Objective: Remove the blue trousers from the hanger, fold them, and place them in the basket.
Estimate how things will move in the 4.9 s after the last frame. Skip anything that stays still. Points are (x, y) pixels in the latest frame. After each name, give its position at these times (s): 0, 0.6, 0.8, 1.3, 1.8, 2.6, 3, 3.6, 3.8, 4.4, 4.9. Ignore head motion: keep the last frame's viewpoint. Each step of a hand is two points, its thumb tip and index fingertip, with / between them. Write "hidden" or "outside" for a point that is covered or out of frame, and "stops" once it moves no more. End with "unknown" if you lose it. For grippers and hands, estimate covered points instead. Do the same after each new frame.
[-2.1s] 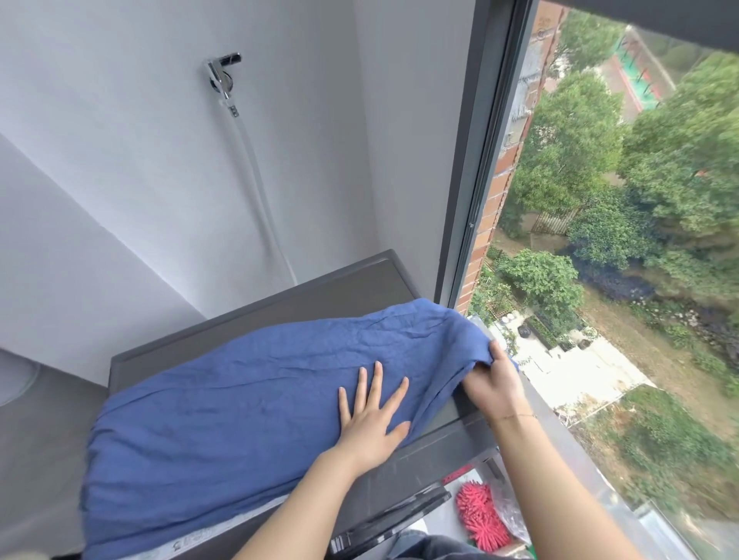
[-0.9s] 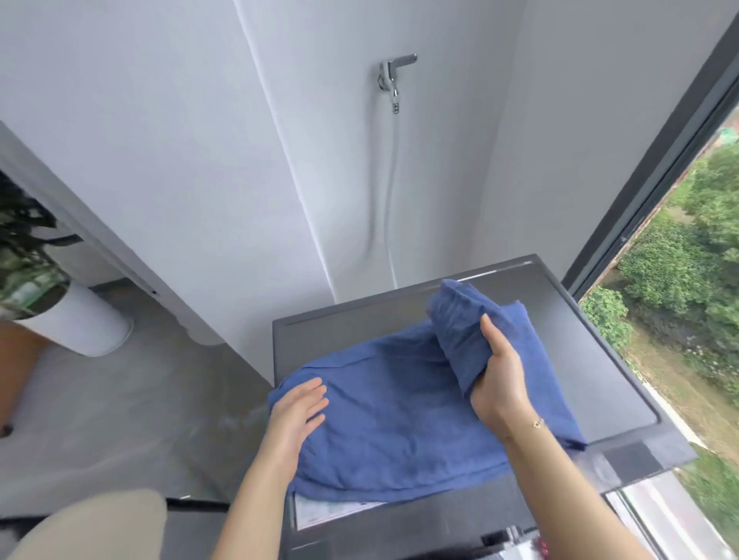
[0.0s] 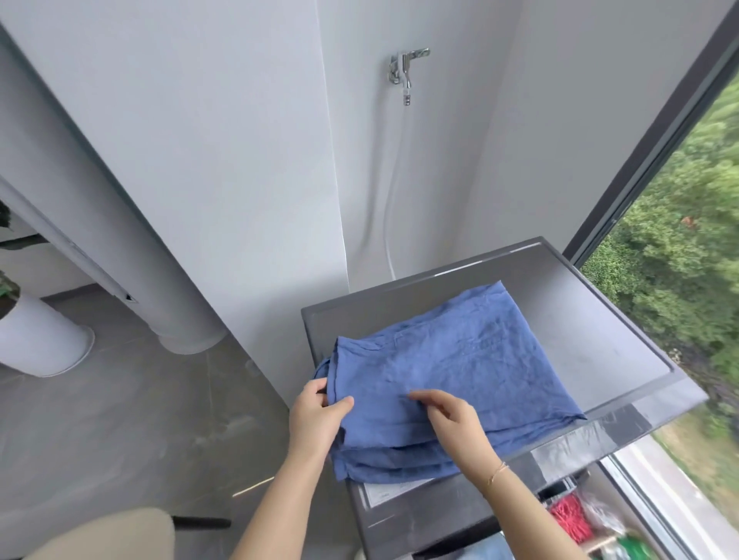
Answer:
blue trousers: (450, 375) (437, 387) (432, 393) (431, 397) (457, 398) (463, 396) (465, 392) (453, 349) (451, 369) (456, 358) (453, 367)
left hand: (348, 401)/(338, 386) (336, 426)/(332, 430) (334, 432)/(333, 424) (337, 387)/(316, 354) (424, 356)/(417, 331) (422, 358)/(384, 339) (438, 348)/(436, 359) (420, 390)/(431, 375) (419, 409)/(424, 378) (416, 332)/(415, 357) (412, 350)/(404, 374)
right hand: (431, 408)/(407, 400) (380, 478)/(372, 438) (346, 516)/(351, 447) (377, 452)/(388, 463) (518, 424)/(506, 425) (529, 381)/(557, 371) (485, 360)/(486, 368) (502, 392)/(494, 363) (494, 404)/(479, 356) (502, 336)/(528, 360) (488, 352)/(511, 373)

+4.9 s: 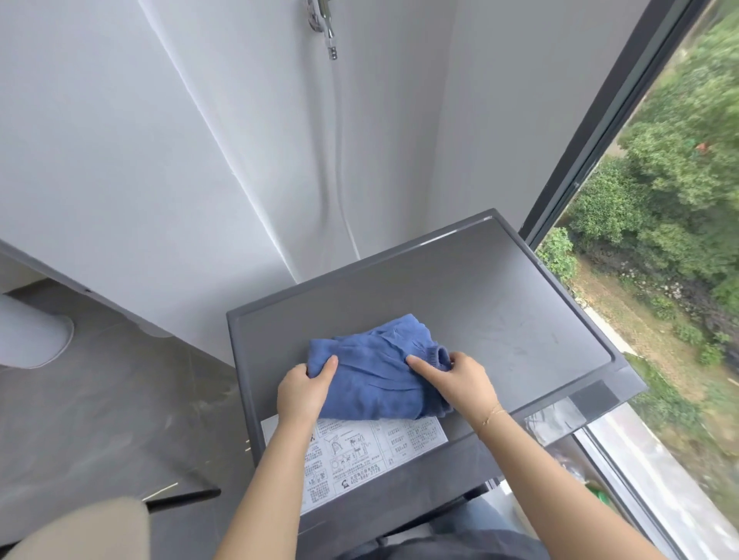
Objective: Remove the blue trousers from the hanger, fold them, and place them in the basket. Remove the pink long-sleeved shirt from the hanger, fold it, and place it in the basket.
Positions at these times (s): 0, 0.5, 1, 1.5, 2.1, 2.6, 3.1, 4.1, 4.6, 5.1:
blue trousers: (375, 373) (415, 411) outside outside outside outside outside outside stops
left hand: (333, 357)/(327, 382) (378, 367)/(389, 375) outside outside outside outside outside unknown
right hand: (410, 358)/(438, 376) (461, 410)/(461, 404) outside outside outside outside outside unknown

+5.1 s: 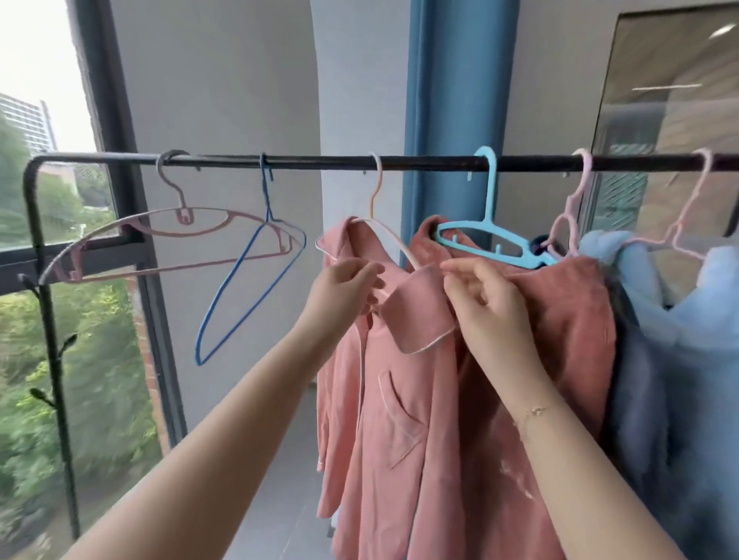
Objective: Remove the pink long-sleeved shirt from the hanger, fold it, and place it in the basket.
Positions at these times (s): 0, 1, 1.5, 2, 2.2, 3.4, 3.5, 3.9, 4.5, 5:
pink long-sleeved shirt: (390, 398) (369, 434) (371, 469) (323, 504) (260, 546) hidden hidden hidden hidden hidden
peach plastic hanger: (376, 227) (391, 244) (416, 225) (367, 260) (367, 260) hidden hidden hidden hidden hidden
left hand: (371, 270)/(383, 278) (403, 229)/(399, 228) (357, 261)/(363, 270) (267, 438)/(269, 434) (174, 518)/(180, 528) unknown
right hand: (449, 278)/(439, 268) (404, 358)/(404, 359) (395, 367)/(389, 376) (312, 354)/(293, 372) (222, 382)/(197, 398) unknown

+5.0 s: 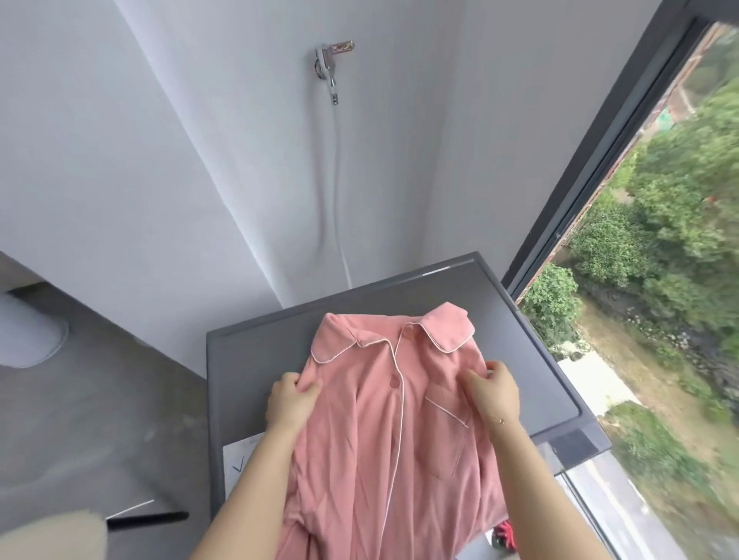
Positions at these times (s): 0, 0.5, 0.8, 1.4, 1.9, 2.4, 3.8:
pink long-sleeved shirt: (393, 445) (361, 440) (362, 451) (509, 359) outside (425, 261) (312, 395)
left hand: (318, 381)/(309, 388) (267, 352)/(269, 350) (306, 364)/(307, 365) (544, 183)/(527, 177) outside (340, 218)/(351, 210) (250, 450)/(266, 414)
right hand: (463, 375)/(472, 377) (460, 333)/(452, 337) (413, 364)/(418, 371) (636, 196)/(630, 184) outside (481, 264)/(471, 260) (355, 453)/(349, 469)

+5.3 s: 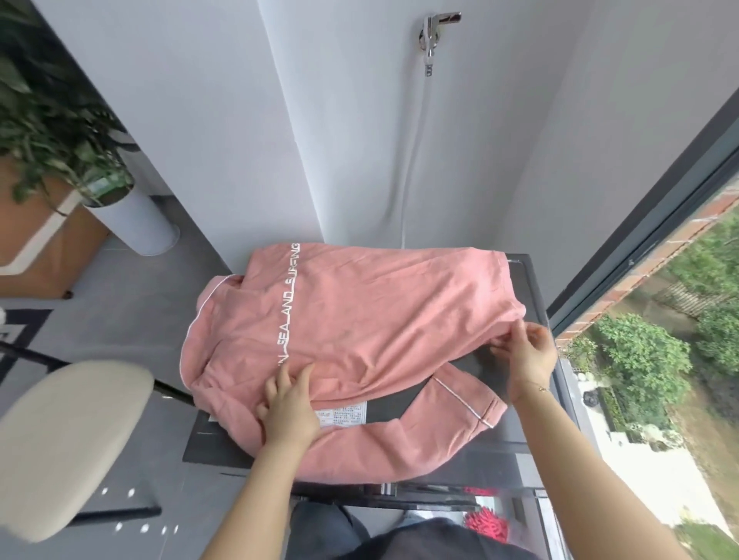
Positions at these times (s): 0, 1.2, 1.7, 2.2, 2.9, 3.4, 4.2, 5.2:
pink long-sleeved shirt: (352, 335) (360, 358) (341, 347) (337, 344) (319, 362) (313, 362) (342, 369) (324, 369)
left hand: (300, 409)/(311, 358) (316, 412)/(295, 433) (294, 381)/(290, 380) (286, 408)/(302, 382) (258, 438)/(275, 413) (285, 387)/(277, 381) (275, 394)/(256, 363) (168, 386)/(152, 384)
right hand: (519, 320)/(516, 330) (516, 366)/(517, 378) (497, 287)/(493, 289) (474, 305)/(493, 328) (523, 404)/(507, 411) (500, 387)/(491, 398) (588, 435)/(571, 449) (371, 429)/(385, 402)

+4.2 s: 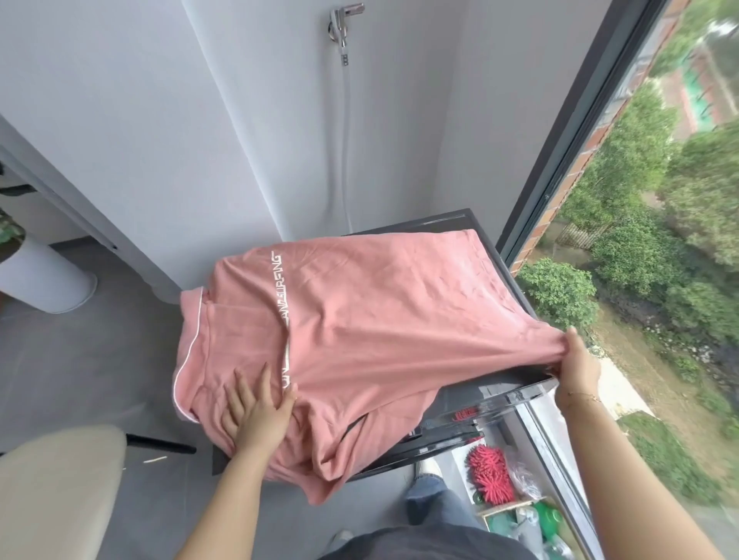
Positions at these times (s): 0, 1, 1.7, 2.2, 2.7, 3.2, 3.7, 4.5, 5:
pink long-sleeved shirt: (352, 341) (334, 347) (330, 353) (331, 359) (332, 359) (343, 356) (344, 358) (333, 345) (329, 316)
left hand: (294, 383)/(264, 362) (177, 413)/(156, 418) (279, 457)/(280, 471) (245, 479)/(244, 454) (257, 462)/(252, 465) (234, 443)/(223, 455) (207, 446)/(206, 454) (212, 395)/(227, 402) (226, 343)/(208, 346)
right hand: (561, 329)/(553, 343) (393, 384)/(396, 359) (428, 417)/(424, 451) (394, 521)/(383, 534) (443, 390)/(446, 397) (524, 361)/(513, 364) (512, 384)/(503, 385) (486, 355)/(475, 364) (464, 312)/(456, 303)

